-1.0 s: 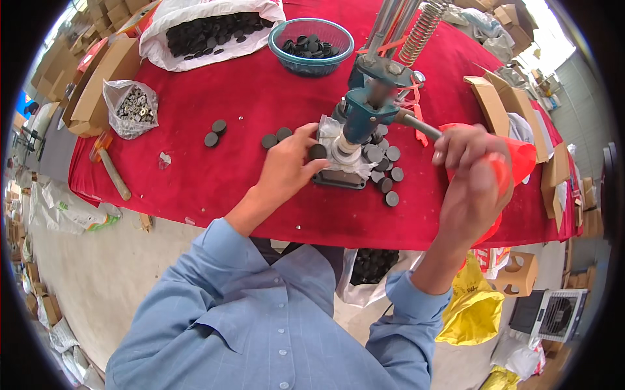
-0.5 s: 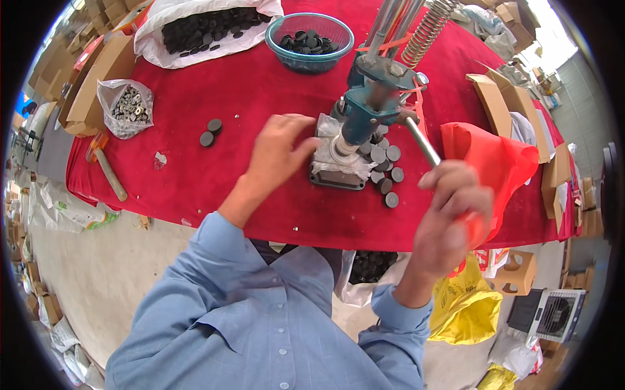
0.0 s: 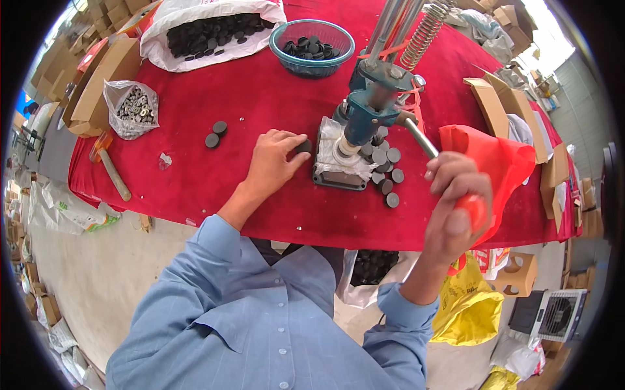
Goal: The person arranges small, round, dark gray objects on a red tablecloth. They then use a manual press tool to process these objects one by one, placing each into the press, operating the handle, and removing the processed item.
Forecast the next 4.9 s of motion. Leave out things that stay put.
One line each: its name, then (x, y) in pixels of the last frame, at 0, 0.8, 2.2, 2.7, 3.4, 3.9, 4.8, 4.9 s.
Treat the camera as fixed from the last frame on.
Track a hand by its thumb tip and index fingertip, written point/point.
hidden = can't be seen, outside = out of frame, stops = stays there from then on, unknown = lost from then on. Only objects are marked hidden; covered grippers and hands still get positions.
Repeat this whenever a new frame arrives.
metal press lever with red ball knob: (436, 158) (418, 182) (417, 183) (417, 185) (436, 146) (427, 174) (443, 124) (442, 124)
dark gray disc: (212, 140) (212, 140) hidden (233, 149) (328, 155) hidden hidden hidden
dark gray disc: (220, 128) (220, 128) (220, 128) (220, 128) (220, 128) (215, 129) (333, 148) (335, 150)
left hand: (305, 157)/(307, 135) (282, 160)/(285, 143) (254, 132)/(250, 114) (238, 154)/(236, 140) (343, 157)/(340, 126) (228, 137)/(226, 121) (340, 158)/(331, 121) (343, 159)/(335, 122)
right hand: (455, 214)/(447, 191) (405, 246)/(413, 227) (435, 260)/(409, 229) (432, 267)/(406, 231) (498, 194)/(452, 188) (451, 266)/(417, 224) (525, 111)/(482, 129) (528, 113)/(482, 130)

